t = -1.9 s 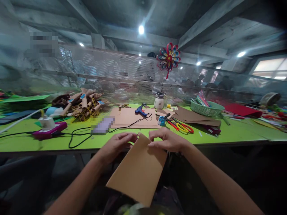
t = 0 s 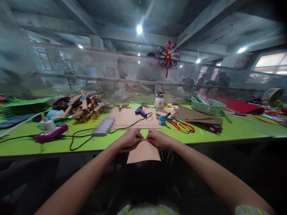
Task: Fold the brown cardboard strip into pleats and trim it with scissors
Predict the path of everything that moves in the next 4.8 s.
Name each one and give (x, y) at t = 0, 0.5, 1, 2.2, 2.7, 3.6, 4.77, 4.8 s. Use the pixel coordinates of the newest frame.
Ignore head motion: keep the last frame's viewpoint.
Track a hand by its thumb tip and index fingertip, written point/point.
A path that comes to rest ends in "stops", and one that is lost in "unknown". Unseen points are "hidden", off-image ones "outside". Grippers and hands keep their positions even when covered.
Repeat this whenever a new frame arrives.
brown pleated cardboard strip: (144, 151) (144, 151) (144, 152) (144, 152) (144, 153) (144, 155) (150, 158) (150, 158)
right hand: (148, 139)/(148, 141) (151, 140)/(151, 142) (154, 142)/(154, 144) (153, 144)/(154, 144) (154, 148)/(155, 146) (151, 140)/(150, 137) (150, 145)/(150, 145) (151, 144)/(150, 145)

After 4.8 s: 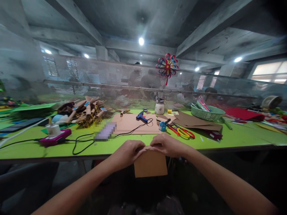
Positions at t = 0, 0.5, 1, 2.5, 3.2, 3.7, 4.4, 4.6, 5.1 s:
brown pleated cardboard strip: (150, 163) (151, 166) (150, 167) (149, 166) (148, 157) stops
left hand: (144, 150)/(143, 153) (140, 151)/(138, 155) (141, 151)/(141, 154) (142, 145)/(146, 143) (144, 143)/(143, 146) unknown
right hand: (151, 149)/(151, 150) (151, 150)/(151, 151) (157, 149)/(155, 152) (154, 147)/(154, 147) (150, 146)/(148, 145) stops

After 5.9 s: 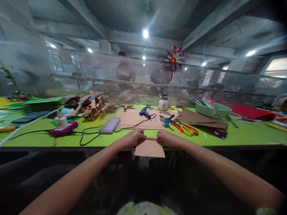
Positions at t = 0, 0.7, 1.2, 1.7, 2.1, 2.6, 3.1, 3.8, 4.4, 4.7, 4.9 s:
left hand: (144, 139)/(145, 142) (144, 142)/(146, 142) (146, 138)/(145, 141) (146, 141)/(145, 143) (150, 138)/(148, 140) (149, 141)/(147, 142) (148, 142)/(147, 146) (145, 137)/(145, 139) (145, 137)/(144, 139) (146, 137)/(144, 140) (148, 139)/(146, 140)
right hand: (158, 141)/(159, 141) (161, 143)/(160, 144) (161, 145)/(159, 145) (160, 142)/(159, 142) (157, 140)/(155, 140) (155, 141)/(154, 144) (155, 143)/(152, 145) (153, 141)/(153, 142) (155, 141)/(153, 141) (151, 139)/(150, 140) (149, 140)/(149, 141)

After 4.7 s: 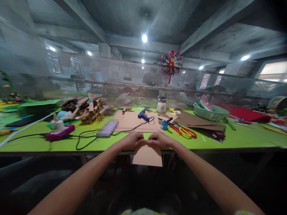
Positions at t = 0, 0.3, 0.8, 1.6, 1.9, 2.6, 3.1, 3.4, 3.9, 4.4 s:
brown pleated cardboard strip: (148, 154) (147, 156) (146, 157) (148, 158) (153, 175) (146, 162) (148, 154) (148, 152) (148, 151) (149, 150)
left hand: (144, 141)/(143, 143) (147, 142)/(145, 143) (144, 144)/(141, 147) (139, 146)/(139, 147) (146, 160)/(146, 160) (147, 144)/(151, 145) (148, 142)/(146, 144) (145, 141)/(146, 142) (147, 141)/(147, 141) (147, 141)/(146, 144)
right hand: (149, 143)/(149, 144) (148, 144)/(148, 145) (155, 145)/(154, 146) (158, 139)/(156, 143) (160, 164)/(146, 150) (155, 154)/(155, 153) (150, 146)/(151, 144) (153, 142)/(151, 142) stops

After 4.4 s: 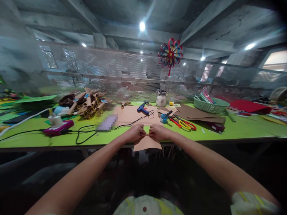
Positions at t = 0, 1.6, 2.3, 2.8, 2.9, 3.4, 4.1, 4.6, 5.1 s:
brown pleated cardboard strip: (148, 143) (148, 144) (147, 144) (149, 146) (150, 146) (150, 147) (154, 144) (157, 147) (156, 150)
left hand: (146, 134)/(144, 137) (143, 137)/(145, 139) (146, 132)/(143, 135) (147, 137)/(143, 138) (146, 137)/(143, 139) (147, 135)/(147, 137) (151, 139)/(151, 140) (152, 140)/(154, 140) (150, 141)/(149, 143)
right hand: (151, 134)/(151, 136) (157, 138)/(156, 139) (158, 140)/(155, 139) (158, 141)/(153, 136) (158, 141)/(153, 136) (153, 136)/(152, 137) (157, 133)/(158, 135) (159, 133)/(160, 137) (158, 133)/(161, 139)

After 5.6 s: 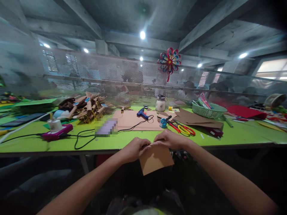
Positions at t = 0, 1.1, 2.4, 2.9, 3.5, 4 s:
brown pleated cardboard strip: (156, 158) (153, 158) (163, 147) (167, 165) (148, 156) (149, 153)
left hand: (151, 147)/(150, 150) (147, 146)/(144, 151) (149, 146)/(152, 149) (149, 152)/(157, 154) (144, 149)/(148, 151) (150, 143)/(147, 146)
right hand: (155, 145)/(153, 146) (157, 142)/(158, 146) (165, 140)/(160, 137) (164, 147)/(152, 138) (154, 150)/(154, 149) (149, 147)/(153, 146)

